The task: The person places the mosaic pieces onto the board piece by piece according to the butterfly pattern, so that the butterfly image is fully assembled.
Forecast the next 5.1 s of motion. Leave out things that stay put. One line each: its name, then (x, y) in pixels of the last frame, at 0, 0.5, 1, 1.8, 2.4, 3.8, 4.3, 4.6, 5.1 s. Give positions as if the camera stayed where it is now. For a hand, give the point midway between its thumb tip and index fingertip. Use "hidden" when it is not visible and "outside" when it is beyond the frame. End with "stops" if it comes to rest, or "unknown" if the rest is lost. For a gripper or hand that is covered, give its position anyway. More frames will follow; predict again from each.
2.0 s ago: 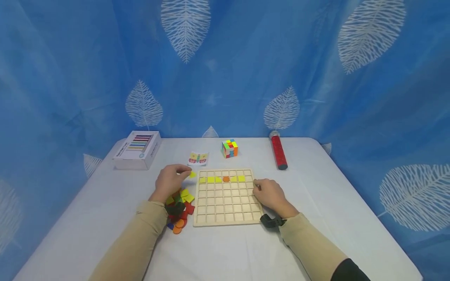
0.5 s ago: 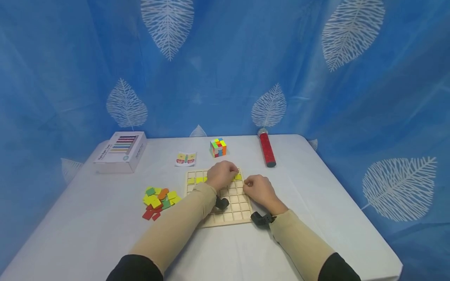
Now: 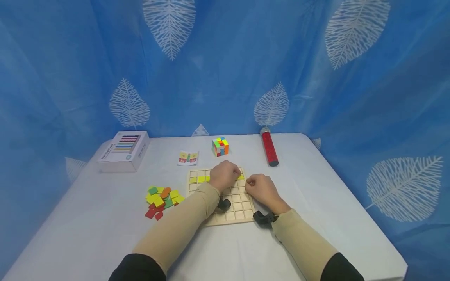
yellow square tile: hidden (175, 194) (175, 194) (173, 192) (187, 184) (191, 186) stops
left hand: (240, 174) (172, 165) (176, 191) (173, 194) (186, 183) (162, 188) (164, 194) (166, 193) (170, 190)

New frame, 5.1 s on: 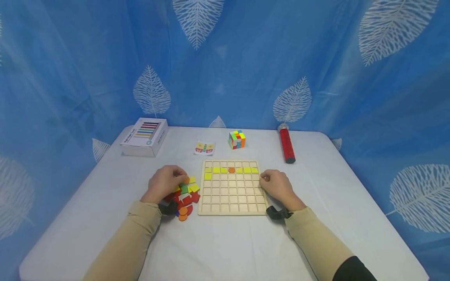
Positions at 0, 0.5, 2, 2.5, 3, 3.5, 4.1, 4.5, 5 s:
orange round tile: (186, 180) (213, 174) (216, 176) stops
yellow square tile: hidden hidden hidden (176, 176) (176, 176) (176, 176) (175, 177) (176, 171) (217, 172)
left hand: (188, 179) (213, 174) (198, 162) (171, 171) (166, 172) (170, 173) (171, 174) (177, 169) (218, 170)

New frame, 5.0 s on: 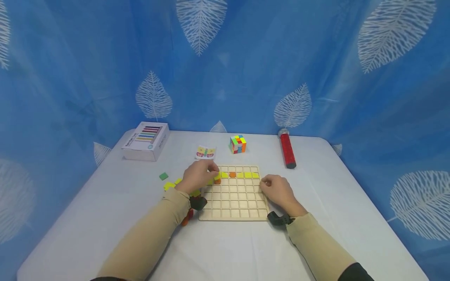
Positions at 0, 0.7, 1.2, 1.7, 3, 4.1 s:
green square tile: (164, 176) (164, 176) (164, 175) (164, 175) (167, 176) (229, 173)
left hand: (219, 175) (227, 179) (192, 164) (158, 174) (163, 175) (229, 173)

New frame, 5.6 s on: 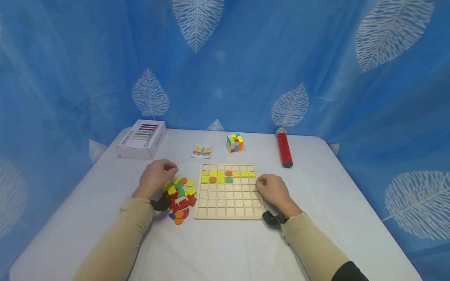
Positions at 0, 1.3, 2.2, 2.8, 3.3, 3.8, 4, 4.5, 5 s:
yellow square tile: hidden (167, 184) (163, 183) (186, 174) (230, 176) (238, 180) stops
left hand: (179, 172) (160, 185) (160, 184) (185, 172) (230, 173) (239, 177) (239, 178) (190, 175) (185, 180)

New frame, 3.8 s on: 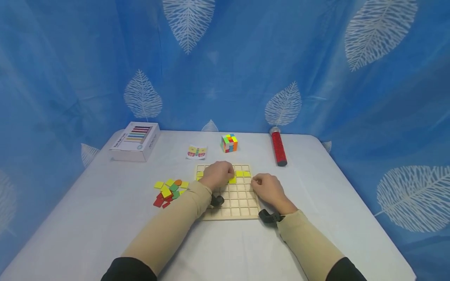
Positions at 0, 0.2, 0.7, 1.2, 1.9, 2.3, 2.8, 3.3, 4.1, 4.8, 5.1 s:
orange round tile: (178, 183) (178, 183) (178, 182) (178, 181) (179, 181) (180, 179) (222, 176) (241, 179) stops
left hand: (234, 177) (234, 178) (184, 176) (180, 181) (180, 182) (182, 177) (221, 175) (239, 179) (239, 175) (158, 185) (160, 187)

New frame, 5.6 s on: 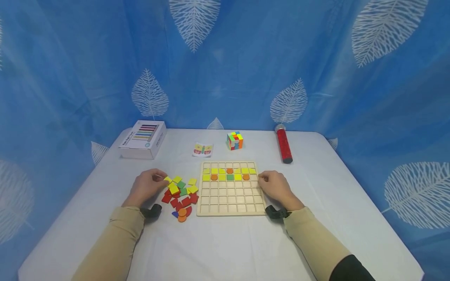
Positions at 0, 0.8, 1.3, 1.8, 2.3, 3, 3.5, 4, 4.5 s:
yellow square tile: (168, 180) (167, 176) (209, 166) (249, 173) (255, 177) stops
left hand: (167, 182) (164, 175) (208, 165) (249, 170) (256, 173) (223, 167) (172, 179) (167, 181) (168, 184)

